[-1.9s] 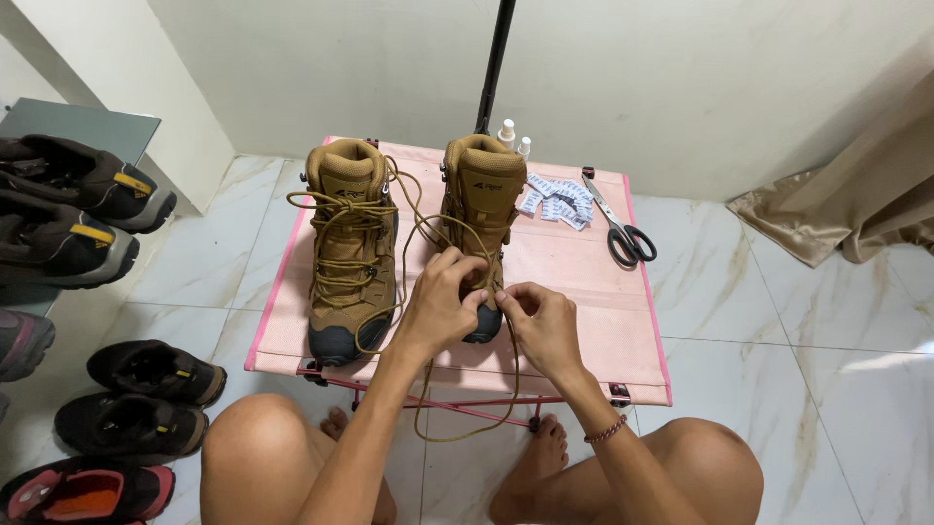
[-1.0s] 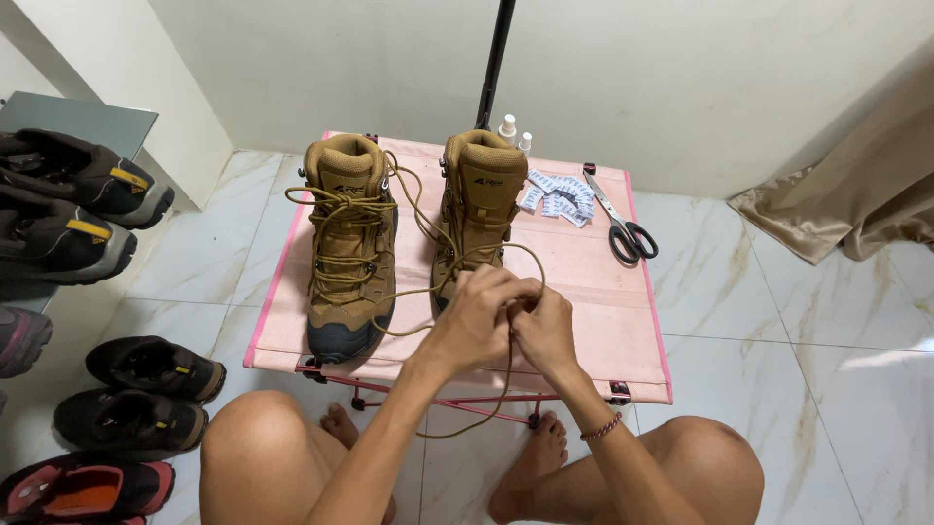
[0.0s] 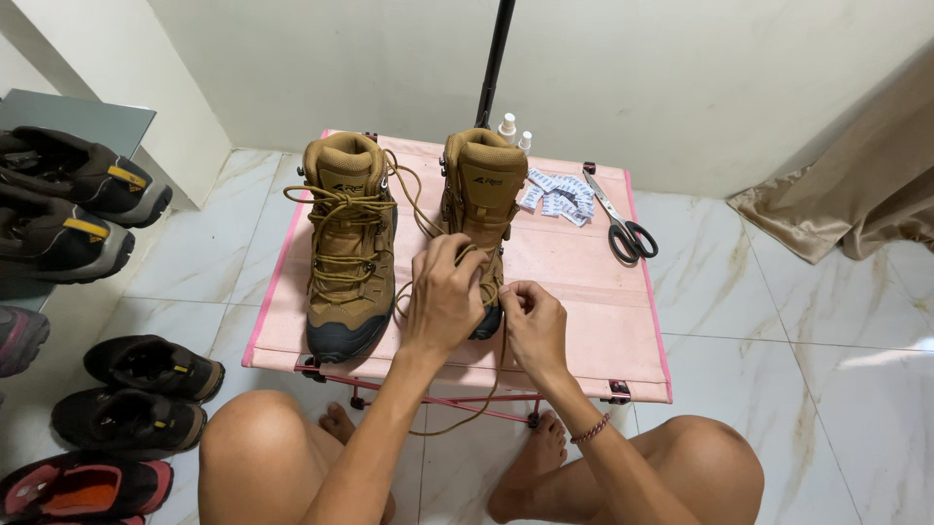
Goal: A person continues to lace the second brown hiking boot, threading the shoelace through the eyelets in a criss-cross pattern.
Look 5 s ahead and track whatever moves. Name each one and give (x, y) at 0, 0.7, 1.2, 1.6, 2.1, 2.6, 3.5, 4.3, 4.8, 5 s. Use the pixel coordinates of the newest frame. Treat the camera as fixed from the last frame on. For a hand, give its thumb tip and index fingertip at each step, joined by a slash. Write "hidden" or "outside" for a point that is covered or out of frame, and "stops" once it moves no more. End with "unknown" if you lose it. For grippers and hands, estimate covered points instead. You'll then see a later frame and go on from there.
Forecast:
brown shoelace: (499, 292) (491, 291) (491, 292) (493, 289) (494, 275) (496, 268) (495, 266) (499, 262) stops
left hand: (473, 272)/(485, 266) (485, 288)/(481, 280) stops
right hand: (504, 288)/(501, 295) (498, 285)/(500, 298) (493, 294)/(498, 294) (496, 297)/(495, 302) (499, 267)/(502, 268) (499, 265)/(495, 269) (494, 255)/(499, 264) (494, 262)/(501, 263) (612, 208)/(601, 218) (500, 259)/(502, 267)

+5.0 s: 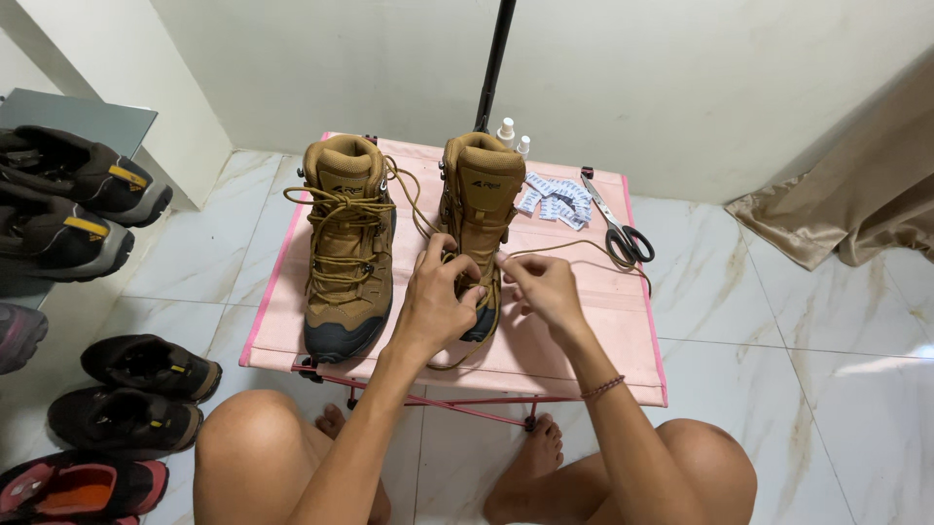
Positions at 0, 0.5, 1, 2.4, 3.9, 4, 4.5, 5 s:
brown shoelace: (501, 262) (506, 264) (496, 265) (499, 270) (493, 285) stops
left hand: (482, 292)/(474, 281) (480, 292)/(474, 282) (468, 289)/(466, 242) (492, 303)/(484, 309) (477, 278)/(477, 297) stops
right hand: (496, 261)/(499, 270) (603, 215)/(596, 227) (496, 261)/(501, 270) (506, 254)/(510, 262) (516, 258)/(515, 262) (531, 252)/(528, 256) (500, 266)/(507, 271) (538, 244)/(536, 252)

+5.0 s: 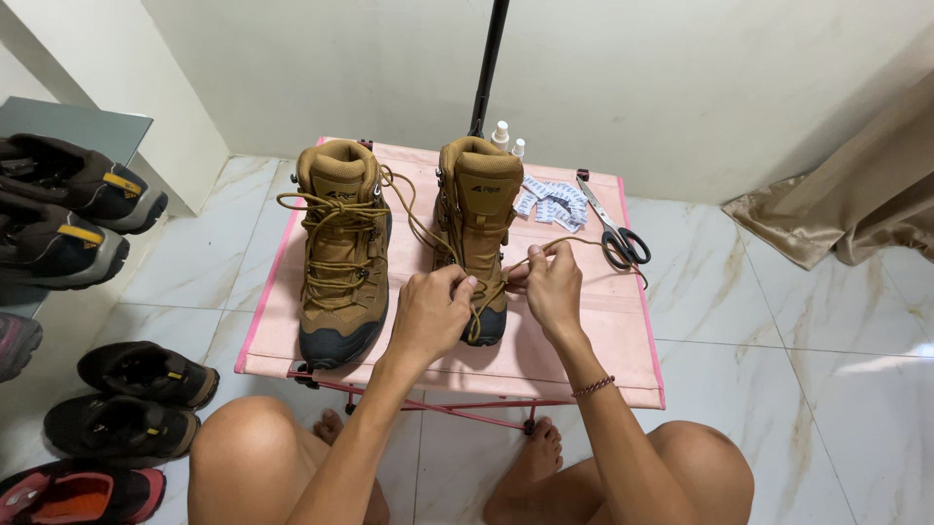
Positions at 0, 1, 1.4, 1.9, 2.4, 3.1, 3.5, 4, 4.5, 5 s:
brown hiking boot: (474, 236) (474, 236) (474, 236) (474, 236) (474, 236) (474, 237) (474, 236) (477, 238) (479, 239) (496, 248)
left hand: (470, 279)/(470, 297) (481, 304)/(490, 289) (481, 307)/(494, 291) (485, 307)/(493, 292) (494, 296)/(499, 285) (495, 299)/(496, 300) (497, 302)/(495, 291) (502, 330)/(497, 298) (475, 287)/(450, 278) (479, 290)/(462, 260)
right hand: (534, 247)/(532, 254) (532, 240)/(527, 246) (530, 244)/(523, 250) (533, 234)/(532, 237) (503, 264)/(504, 251) (535, 232)/(535, 242) (501, 260)/(505, 249) (531, 244)/(526, 249) (512, 255)/(512, 256) (524, 266)/(519, 270)

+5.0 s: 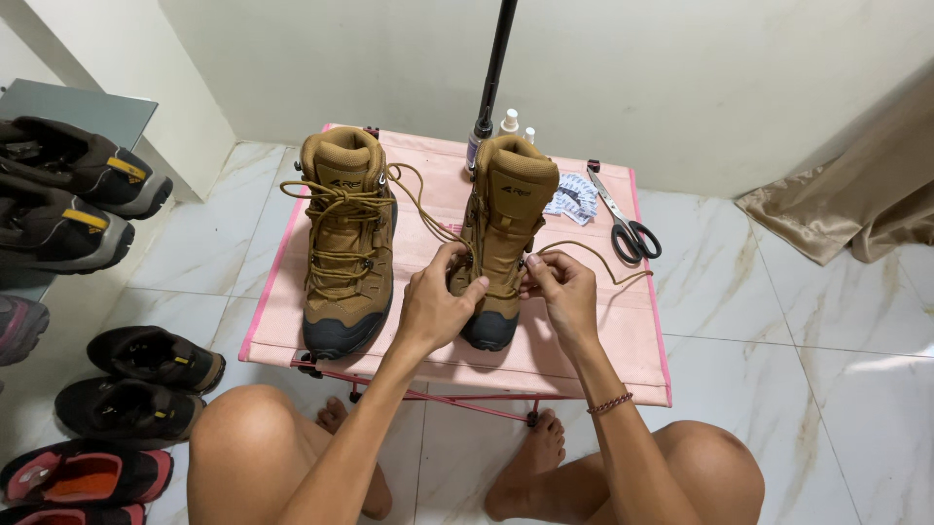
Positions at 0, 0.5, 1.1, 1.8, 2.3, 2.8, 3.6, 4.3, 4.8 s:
brown shoelace: (511, 273) (501, 265) (514, 241) (483, 254) (493, 274) (489, 283) (482, 281) (516, 310) (512, 307)
left hand: (484, 282)/(468, 251) (468, 239)/(471, 236) (511, 240)/(510, 231) (492, 174)/(464, 151) (481, 215)/(479, 215) (456, 203)/(472, 213) (461, 200)/(486, 226) (415, 182)/(438, 171) (454, 243)/(478, 212)
right hand: (531, 258)/(526, 262) (544, 238)/(539, 241) (490, 267)/(505, 279) (490, 301)/(495, 315) (514, 316)/(517, 346) (509, 344)/(528, 387) (487, 344)/(469, 376) (647, 249)/(611, 253) (555, 268)/(556, 254)

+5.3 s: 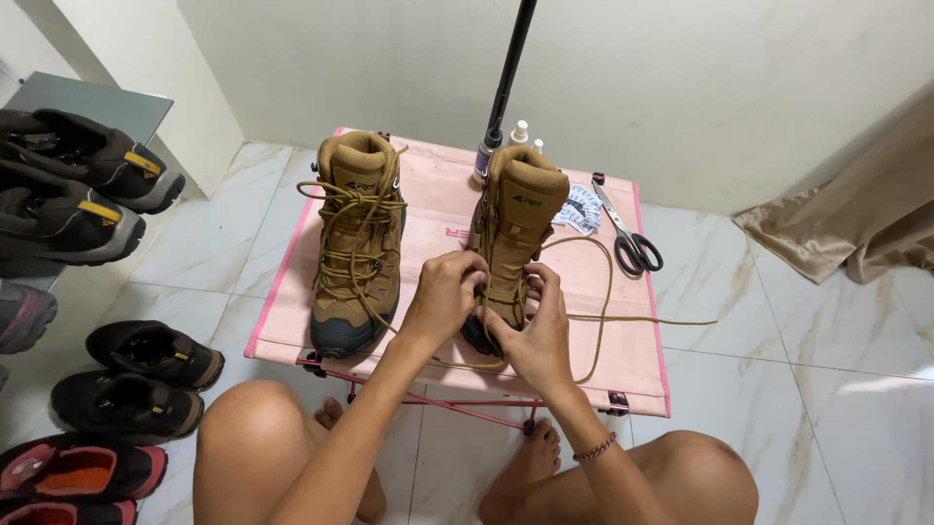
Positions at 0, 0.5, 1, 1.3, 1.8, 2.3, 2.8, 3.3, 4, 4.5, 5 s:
brown shoelace: (504, 298) (499, 293) (501, 293) (532, 282) (533, 275) (526, 280) (500, 280) (489, 277) (489, 276) (497, 269) (560, 256)
left hand: (482, 274)/(489, 272) (468, 252)/(475, 255) (444, 278)/(479, 261) (516, 302)/(510, 303) (492, 316)/(501, 302) (513, 308)/(507, 309) (476, 265)/(472, 284) (455, 255)/(467, 261) (471, 263)/(474, 272) (471, 247)/(478, 245) (564, 293)/(571, 291)
right hand: (478, 308)/(523, 262) (480, 311)/(531, 256) (525, 285)/(524, 282) (551, 267)/(547, 265) (540, 266)/(537, 270) (532, 278)/(534, 275) (475, 315)/(537, 250) (475, 321)/(538, 254) (478, 319)/(537, 255) (491, 325)/(528, 257) (580, 247)/(588, 237)

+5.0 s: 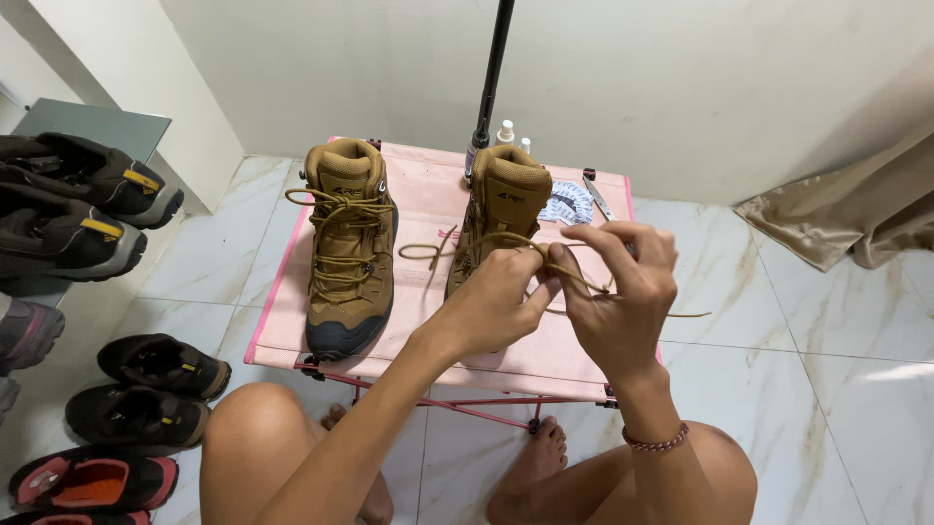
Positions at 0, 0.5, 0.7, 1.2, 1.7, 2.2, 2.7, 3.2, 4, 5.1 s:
brown shoelace: (537, 251) (510, 217) (482, 253) (470, 271) (478, 302) (472, 298) (467, 300) (462, 308) (468, 285) (499, 280)
left hand: (545, 287)/(553, 285) (535, 217)/(547, 225) (488, 185)/(497, 197) (390, 146)/(405, 156) (440, 209)/(453, 218) (446, 226)/(460, 235) (435, 208)/(453, 218) (415, 207)/(433, 216) (440, 232)/(441, 243) (469, 273)/(471, 276)
right hand: (557, 241)/(563, 230) (490, 287)/(526, 251) (464, 305)/(470, 296) (543, 357)/(552, 377) (507, 359)/(528, 397) (488, 379)/(473, 332) (460, 344)/(459, 368) (483, 401)/(484, 417) (416, 389)/(448, 416) (519, 312)/(502, 308)

